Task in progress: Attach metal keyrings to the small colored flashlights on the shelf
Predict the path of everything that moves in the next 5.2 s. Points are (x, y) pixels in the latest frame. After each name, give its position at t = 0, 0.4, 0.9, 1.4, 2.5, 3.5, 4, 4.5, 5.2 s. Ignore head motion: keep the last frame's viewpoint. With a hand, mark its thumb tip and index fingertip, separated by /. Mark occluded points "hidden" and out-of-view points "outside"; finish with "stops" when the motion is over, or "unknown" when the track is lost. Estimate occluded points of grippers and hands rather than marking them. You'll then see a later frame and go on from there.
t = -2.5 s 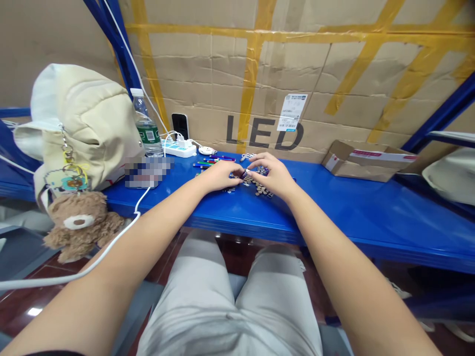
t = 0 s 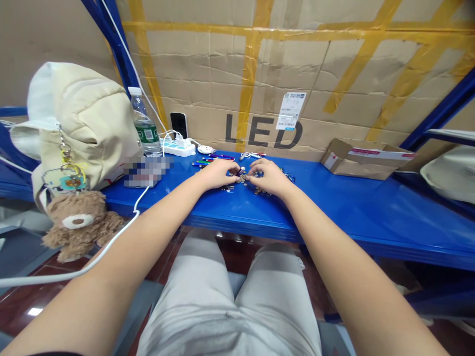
right hand: (248, 177)/(248, 177) (247, 170)/(244, 170) (247, 184)/(248, 184) (246, 182)/(247, 182) (248, 182)/(251, 184) (247, 169)/(249, 170) (250, 180)/(246, 179) (248, 180)/(248, 181) (248, 171)/(244, 168)

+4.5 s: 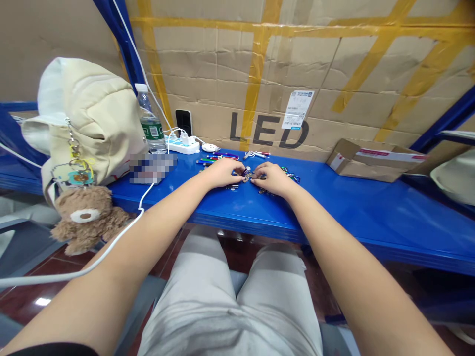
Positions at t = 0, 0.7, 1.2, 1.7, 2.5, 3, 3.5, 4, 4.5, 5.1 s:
purple mini flashlight: (245, 172) (245, 172) (244, 172) (245, 173) (248, 175) (249, 174) (251, 169) (253, 163) (246, 161) (241, 160)
left hand: (243, 179)/(243, 177) (243, 179)/(243, 177) (244, 180)/(244, 177) (243, 180)/(244, 177) (245, 181)/(248, 179) (247, 179)/(249, 177) (249, 174)/(252, 171) (250, 167)/(252, 165) (245, 166)/(248, 162) (244, 166)/(247, 160)
right hand: (252, 179)/(252, 180) (253, 170)/(249, 167) (273, 161)/(266, 159) unknown

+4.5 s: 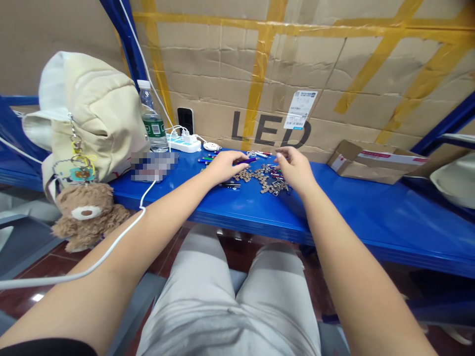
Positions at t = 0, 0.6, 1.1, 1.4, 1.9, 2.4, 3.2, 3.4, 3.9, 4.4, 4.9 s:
purple mini flashlight: (249, 160) (244, 159) (245, 161) (246, 160) (245, 161) (246, 159) (250, 159) (250, 159) (249, 157) (252, 152) (255, 153)
purple flashlight cap with keyring: hidden hidden hidden (274, 155) (253, 159) (251, 157) (256, 157) (256, 157) (256, 156) hidden hidden
left hand: (248, 165)/(250, 162) (247, 166)/(249, 160) (248, 166)/(251, 160) (248, 166)/(250, 161) (251, 163)/(244, 169) (251, 159)/(247, 166) (252, 164)/(249, 168) (251, 164)/(249, 165) (251, 160)/(249, 162) (246, 144)/(247, 135) (236, 160)/(237, 160)
right hand: (278, 155)/(275, 152) (275, 168)/(273, 168) unknown

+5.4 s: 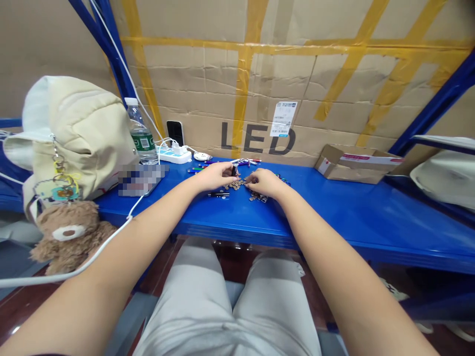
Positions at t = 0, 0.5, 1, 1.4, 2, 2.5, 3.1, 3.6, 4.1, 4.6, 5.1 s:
black mini flashlight: (234, 171) (234, 174) (236, 177) (235, 177) (235, 177) (235, 177) (235, 176) (233, 175) (234, 177) (238, 182) (232, 172)
left hand: (237, 180)/(237, 178) (236, 183)/(231, 183) (237, 185)/(231, 185) (231, 180)/(237, 179) (231, 182)/(237, 181) (236, 186)/(228, 187) (235, 184)/(229, 186) (234, 183)/(224, 184) (235, 185)/(225, 186) (240, 190)/(238, 190) (234, 178)/(226, 181)
right hand: (247, 185)/(247, 184) (245, 176)/(245, 176) (239, 175)/(238, 170) (252, 182)/(249, 180) (250, 187)/(250, 189) (241, 173)/(240, 172) (242, 175)/(238, 172) (244, 182)/(244, 181) (248, 200)/(248, 198) (241, 178)/(242, 177) (234, 188)/(233, 187)

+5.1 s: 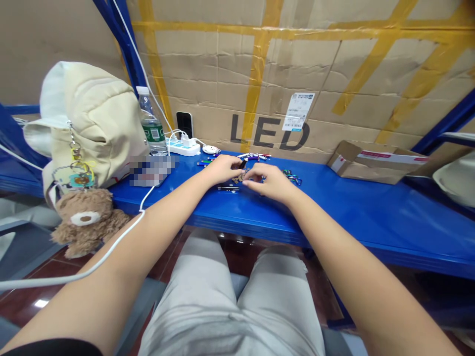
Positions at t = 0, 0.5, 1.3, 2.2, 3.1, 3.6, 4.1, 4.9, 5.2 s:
left hand: (244, 172)/(236, 175) (242, 172)/(236, 175) (241, 175)/(235, 176) (247, 181)/(243, 181) (243, 178)/(238, 179) (244, 180)/(237, 180) (245, 180)/(240, 181) (245, 178)/(238, 180) (244, 177)/(238, 177)
right hand: (245, 182)/(244, 181) (235, 192)/(233, 191) (244, 189)/(241, 191) (251, 171)/(256, 175) (259, 185)/(259, 186) (257, 179)/(255, 177) (253, 171)/(252, 169) (258, 167)/(253, 164) (278, 167)/(274, 166)

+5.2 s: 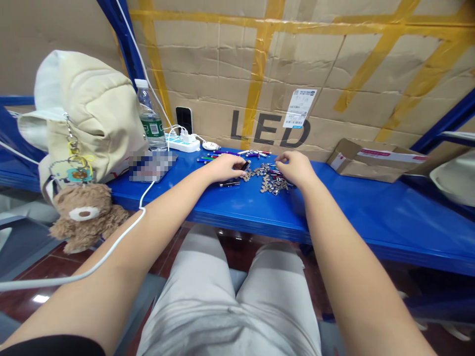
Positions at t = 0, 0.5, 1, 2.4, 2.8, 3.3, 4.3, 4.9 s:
black mini flashlight: (245, 166) (245, 168) (249, 164) (239, 159) (240, 161) (241, 162) (244, 161) (247, 163)
dark flashlight cap with keyring: hidden hidden hidden hidden hidden (274, 169) (254, 166) (259, 162)
left hand: (245, 174)/(238, 174) (246, 176)/(238, 176) (248, 175)/(240, 177) (246, 161)/(240, 165) (246, 164)/(241, 166) (248, 166)/(242, 169) (250, 164)/(240, 170) (250, 169)/(242, 174)
right hand: (279, 164)/(275, 163) (264, 169)/(261, 169) (256, 159)/(254, 160) (289, 174)/(284, 173) (275, 172)/(277, 174) (273, 169)/(277, 174) (253, 171)/(257, 171) (257, 166)/(260, 170)

